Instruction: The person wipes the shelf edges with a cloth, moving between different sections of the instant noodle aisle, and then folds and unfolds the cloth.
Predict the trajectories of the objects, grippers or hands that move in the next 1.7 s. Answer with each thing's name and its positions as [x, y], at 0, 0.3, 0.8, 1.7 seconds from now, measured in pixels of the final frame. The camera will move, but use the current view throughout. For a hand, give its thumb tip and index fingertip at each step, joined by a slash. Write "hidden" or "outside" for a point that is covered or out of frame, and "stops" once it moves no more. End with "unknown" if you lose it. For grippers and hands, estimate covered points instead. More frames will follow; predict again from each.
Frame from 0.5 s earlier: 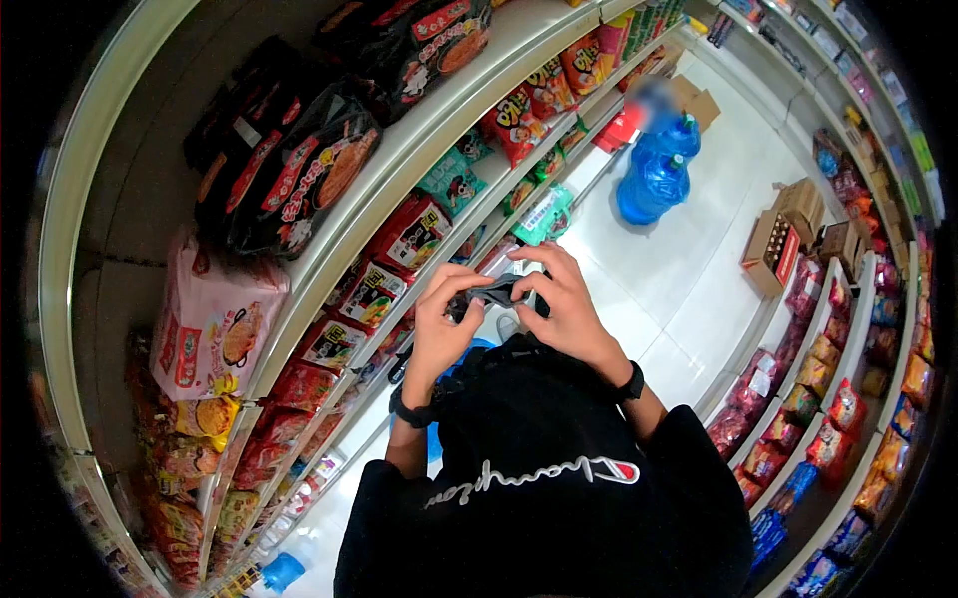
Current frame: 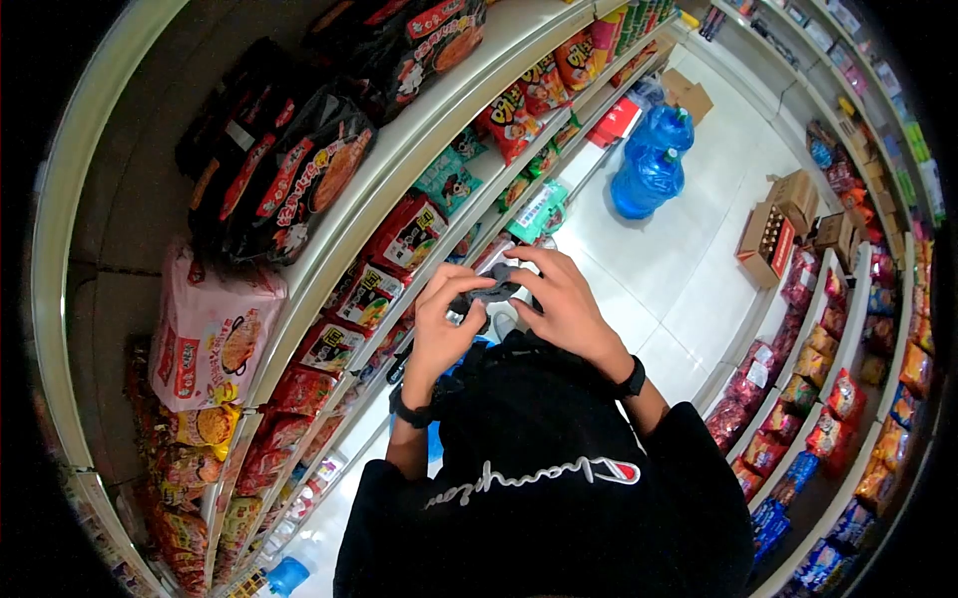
dark gray cloth: [495, 287] [493, 284] [504, 292] [456, 267]
left hand: [479, 303]/[488, 284] [477, 301]/[485, 283] [478, 287]/[473, 275] [424, 285]/[417, 261]
right hand: [519, 302]/[513, 280] [526, 295]/[518, 279] [510, 291]/[512, 260] [477, 263]/[456, 241]

